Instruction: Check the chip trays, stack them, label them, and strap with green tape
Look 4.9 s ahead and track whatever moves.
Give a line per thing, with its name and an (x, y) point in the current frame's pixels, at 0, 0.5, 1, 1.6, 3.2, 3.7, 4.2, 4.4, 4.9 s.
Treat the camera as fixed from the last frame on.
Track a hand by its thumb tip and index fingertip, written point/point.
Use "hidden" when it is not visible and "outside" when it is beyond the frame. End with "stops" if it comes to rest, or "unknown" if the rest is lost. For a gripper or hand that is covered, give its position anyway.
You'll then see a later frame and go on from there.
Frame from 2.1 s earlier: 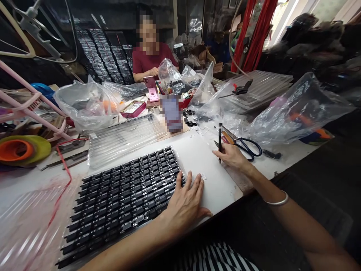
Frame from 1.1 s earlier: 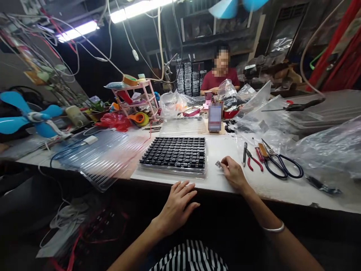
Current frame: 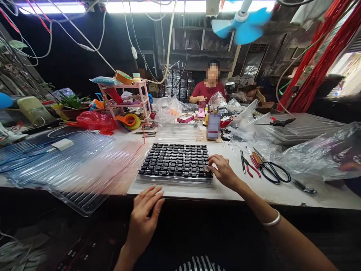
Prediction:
tray of black chips: (176, 163) (176, 163) (176, 163) (176, 163) (177, 165) (177, 163) (182, 172) (193, 184) (226, 190)
clear ribbed plastic tray lid: (85, 169) (85, 169) (86, 169) (99, 166) (174, 168) (174, 165) (182, 172) (192, 185) (218, 188)
small white label: (208, 168) (201, 165) (201, 165) (201, 165) hidden hidden hidden hidden (254, 236)
right hand: (210, 165)/(210, 167) (209, 160)/(204, 160) (203, 174)/(199, 166) (207, 168)/(201, 161) (209, 159)/(210, 153) (209, 160)/(209, 154) (212, 171)/(215, 164) (225, 191)/(230, 181) (281, 240)/(269, 220)

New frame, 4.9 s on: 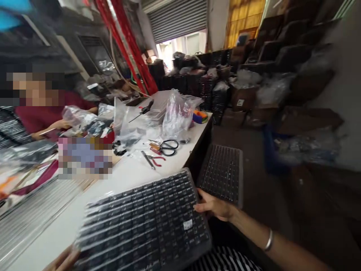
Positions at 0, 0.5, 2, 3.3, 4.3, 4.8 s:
tray of black chips: (144, 224) (213, 189) (223, 173) (222, 169) stops
clear ribbed plastic tray lid: (144, 222) (213, 187) (223, 172) (222, 168) stops
small white label: (188, 224) (236, 160) (237, 151) hidden (233, 147) (233, 147)
right hand: (195, 207)/(188, 192) (222, 143)/(218, 150) (237, 162)/(237, 162) (276, 178)/(273, 181) (255, 170)/(249, 171) (245, 176)/(241, 177)

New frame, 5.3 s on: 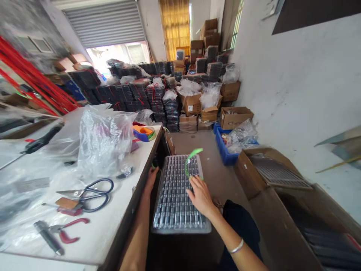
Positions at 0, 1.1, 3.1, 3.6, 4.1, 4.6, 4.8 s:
green strapping tape: (191, 160) (236, 171) (177, 195) (182, 195) (183, 193) (188, 188) (189, 192)
left hand: (159, 164)/(157, 162) (171, 164)/(170, 172) (185, 185)/(183, 182) (184, 196)/(188, 190) (185, 199)/(188, 194) (193, 197)/(196, 194) (192, 198)/(195, 200)

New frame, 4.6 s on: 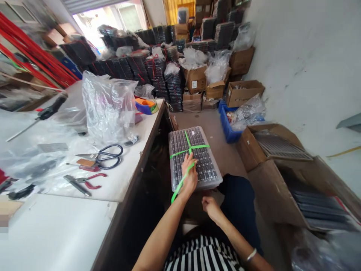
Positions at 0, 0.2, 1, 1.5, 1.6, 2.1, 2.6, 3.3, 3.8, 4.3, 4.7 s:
green strapping tape: (190, 156) (191, 159) (194, 172) (193, 172) (199, 167) (201, 169) (205, 150) (201, 148) (190, 174) stops
left hand: (194, 162)/(197, 160) (193, 162)/(196, 164) (198, 167)/(196, 170) (199, 172)/(201, 170) (198, 170)/(201, 166) (196, 149)/(195, 145) (198, 149)/(196, 143) unknown
right hand: (199, 196)/(201, 203) (204, 208)/(200, 206) (205, 192)/(205, 210) (201, 176)/(200, 178) (201, 176)/(200, 185) (213, 183)/(210, 186) (201, 215)/(196, 207) (193, 239)/(184, 235) (191, 213)/(193, 235) (191, 180)/(190, 175) (196, 205)/(195, 211)

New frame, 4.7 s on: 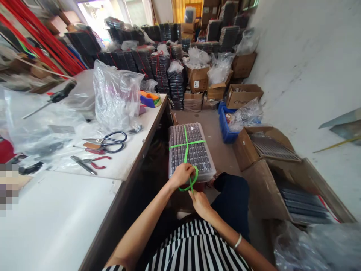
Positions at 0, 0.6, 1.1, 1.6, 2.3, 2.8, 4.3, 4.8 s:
green strapping tape: (188, 164) (189, 164) (190, 161) (196, 165) (192, 162) (193, 160) (191, 164) (191, 167)
left hand: (196, 169)/(195, 175) (190, 170)/(193, 176) (194, 161)/(191, 166) (198, 165)/(194, 170) (195, 163)/(192, 168) (192, 163)/(192, 166) (192, 174)/(193, 174) (186, 168)/(184, 174)
right hand: (191, 192)/(189, 197) (199, 185)/(193, 186) (198, 186)/(194, 188) (219, 182)/(225, 174) (193, 176)/(191, 178) (195, 172)/(191, 180) (193, 173)/(196, 178) (199, 176)/(203, 179)

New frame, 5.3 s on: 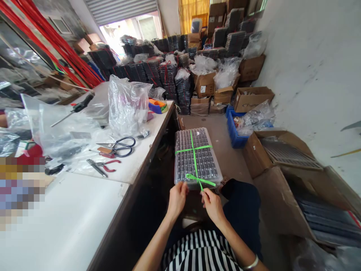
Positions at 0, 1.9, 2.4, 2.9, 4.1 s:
green strapping tape: (197, 177) (192, 151) (192, 151) (196, 166) (196, 165)

